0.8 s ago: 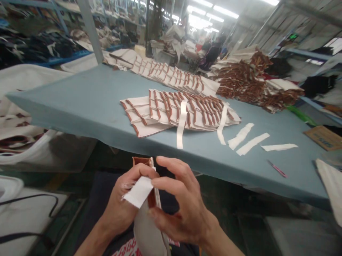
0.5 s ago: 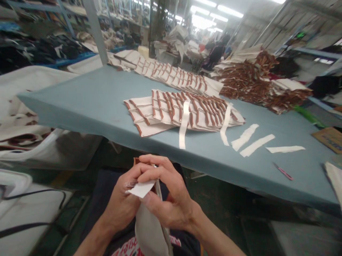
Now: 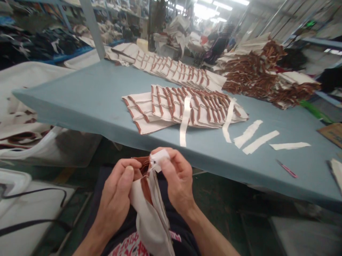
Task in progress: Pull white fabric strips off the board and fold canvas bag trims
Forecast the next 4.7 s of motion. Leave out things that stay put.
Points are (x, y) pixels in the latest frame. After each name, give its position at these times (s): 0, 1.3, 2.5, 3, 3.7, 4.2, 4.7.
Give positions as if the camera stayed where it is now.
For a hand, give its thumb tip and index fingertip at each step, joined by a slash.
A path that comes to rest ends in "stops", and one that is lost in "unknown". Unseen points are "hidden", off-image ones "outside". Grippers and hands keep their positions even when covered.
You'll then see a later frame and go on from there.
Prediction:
left hand: (134, 165)/(138, 171) (132, 194)/(142, 195) (133, 186)/(137, 192) (129, 191)/(132, 195) (132, 195)/(137, 204) (133, 189)/(139, 197) (132, 198)/(140, 209)
right hand: (159, 159)/(154, 162) (144, 191)/(148, 197) (136, 185)/(141, 193) (134, 187)/(141, 193) (141, 185)/(146, 194) (154, 176)/(155, 183) (139, 201)/(144, 192)

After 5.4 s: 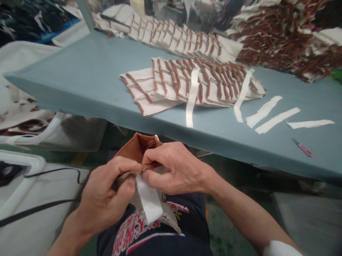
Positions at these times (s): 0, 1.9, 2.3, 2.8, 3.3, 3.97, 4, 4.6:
left hand: (127, 173)/(140, 174) (146, 179)/(139, 193) (142, 184)/(141, 197) (144, 182)/(143, 194) (146, 178)/(136, 200) unknown
right hand: (145, 175)/(150, 176) (158, 181)/(155, 187) (165, 186)/(151, 191) (144, 186)/(160, 186) (158, 184)/(164, 191) (148, 205)/(157, 216) (148, 205)/(157, 216) (156, 188)/(164, 194)

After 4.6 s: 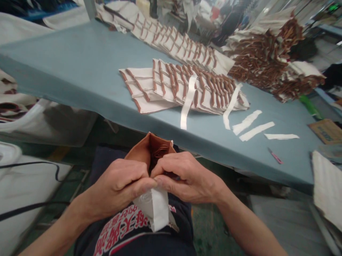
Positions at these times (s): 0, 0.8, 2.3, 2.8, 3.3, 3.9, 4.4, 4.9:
left hand: (153, 179)/(134, 194) (142, 180)/(129, 202) unknown
right hand: (150, 181)/(157, 187) (161, 184)/(163, 192) (166, 230)/(158, 180) (181, 171)/(186, 180) (193, 179)/(197, 174) (174, 162)/(171, 162) (151, 174)/(162, 167) (130, 197)/(155, 171)

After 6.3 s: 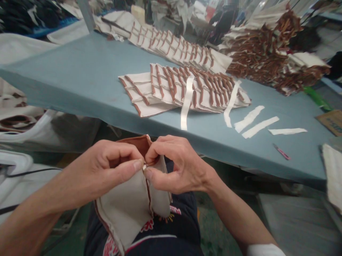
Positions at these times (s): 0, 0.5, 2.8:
left hand: (140, 161)/(133, 181) (140, 163)/(133, 179) (127, 161)/(124, 175)
right hand: (148, 171)/(155, 172) (148, 171)/(155, 171) (148, 164)/(155, 163)

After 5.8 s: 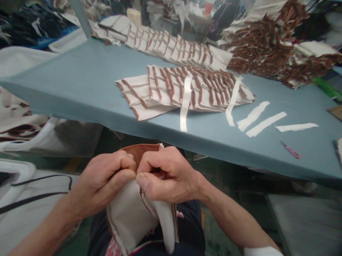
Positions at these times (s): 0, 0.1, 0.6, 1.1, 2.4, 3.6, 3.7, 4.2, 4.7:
left hand: (132, 170)/(127, 181) (131, 167)/(126, 180) (114, 165)/(110, 179) unknown
right hand: (137, 183)/(149, 185) (135, 179)/(147, 183) (156, 170)/(166, 165) (147, 187)/(154, 177) (134, 193)/(150, 172) (136, 180)/(144, 179) (138, 178)/(144, 180) (135, 182)/(147, 179) (133, 179)/(142, 176)

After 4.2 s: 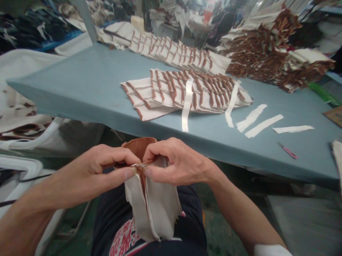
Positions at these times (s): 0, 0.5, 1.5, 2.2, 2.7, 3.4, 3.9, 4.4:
left hand: (134, 171)/(141, 177) (135, 167)/(136, 180) (135, 168)/(140, 175) (135, 166)/(131, 179) (128, 167)/(135, 176) (131, 157)/(137, 164) (124, 163)/(137, 170) unknown
right hand: (144, 174)/(154, 172) (142, 171)/(150, 169) (141, 168)/(146, 171) (134, 167)/(141, 161) (144, 172)/(134, 157) (144, 162)/(152, 164) (153, 175)/(157, 173) (155, 173)/(159, 176)

